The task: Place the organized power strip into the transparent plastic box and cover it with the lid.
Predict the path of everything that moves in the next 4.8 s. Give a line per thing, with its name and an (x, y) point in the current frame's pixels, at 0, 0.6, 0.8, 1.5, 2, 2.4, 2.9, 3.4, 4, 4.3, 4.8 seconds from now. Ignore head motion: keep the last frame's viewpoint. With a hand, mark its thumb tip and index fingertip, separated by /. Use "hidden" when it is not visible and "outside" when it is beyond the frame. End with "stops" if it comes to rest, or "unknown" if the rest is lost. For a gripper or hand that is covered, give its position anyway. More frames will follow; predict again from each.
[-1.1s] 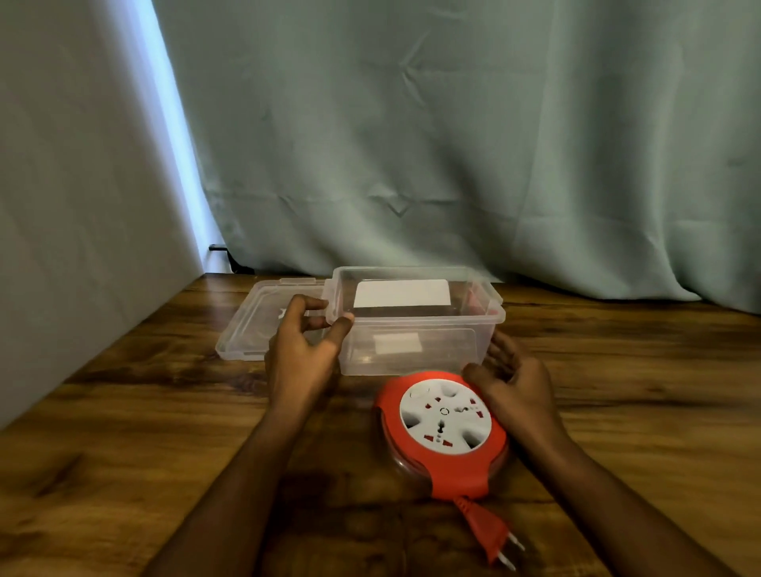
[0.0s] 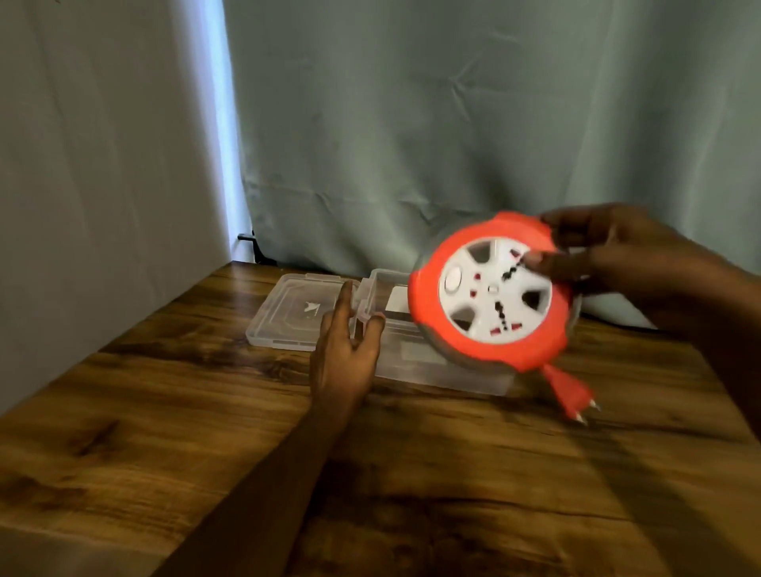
round red and white power strip reel: (493, 292) (425, 305) (426, 318) (440, 325) stops
transparent plastic lid: (303, 310) (303, 310) (303, 310) (303, 310) (309, 311) (309, 232) (431, 291) (437, 303) (438, 300) (446, 303) (443, 305)
left hand: (375, 310)/(344, 277) (382, 311)/(371, 294) (380, 312)/(368, 291) (388, 310)/(375, 292) (332, 354)/(331, 342) (248, 162)/(264, 182) (364, 243)/(362, 263) (383, 262)/(379, 262) (381, 261)/(381, 266) (391, 267)/(378, 280) (376, 277)/(378, 280)
right hand: (531, 273)/(517, 236) (436, 284)/(434, 255) (441, 300)/(443, 278) (535, 309)/(504, 302) (535, 313)/(510, 307) (533, 312)/(507, 307) (562, 300)/(542, 285) (525, 314)/(525, 300) (523, 309)/(528, 301) (529, 309)/(548, 293) (528, 313)/(524, 303)

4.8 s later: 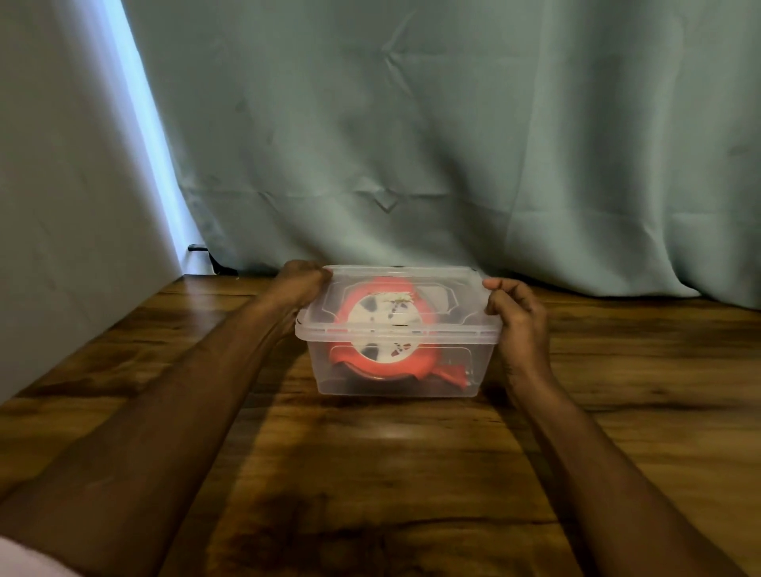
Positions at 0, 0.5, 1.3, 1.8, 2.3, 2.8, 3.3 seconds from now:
left hand: (326, 277)/(332, 280) (409, 300)/(395, 269) (412, 299)/(395, 271) (326, 296)/(329, 312) (312, 291)/(308, 285) (306, 299)/(308, 291) (357, 333)/(346, 291)
right hand: (490, 298)/(485, 288) (470, 302)/(458, 314) (485, 301)/(484, 292) (379, 275)/(388, 242) (369, 299)/(375, 276) (370, 298)/(377, 278) (453, 343)/(451, 306)

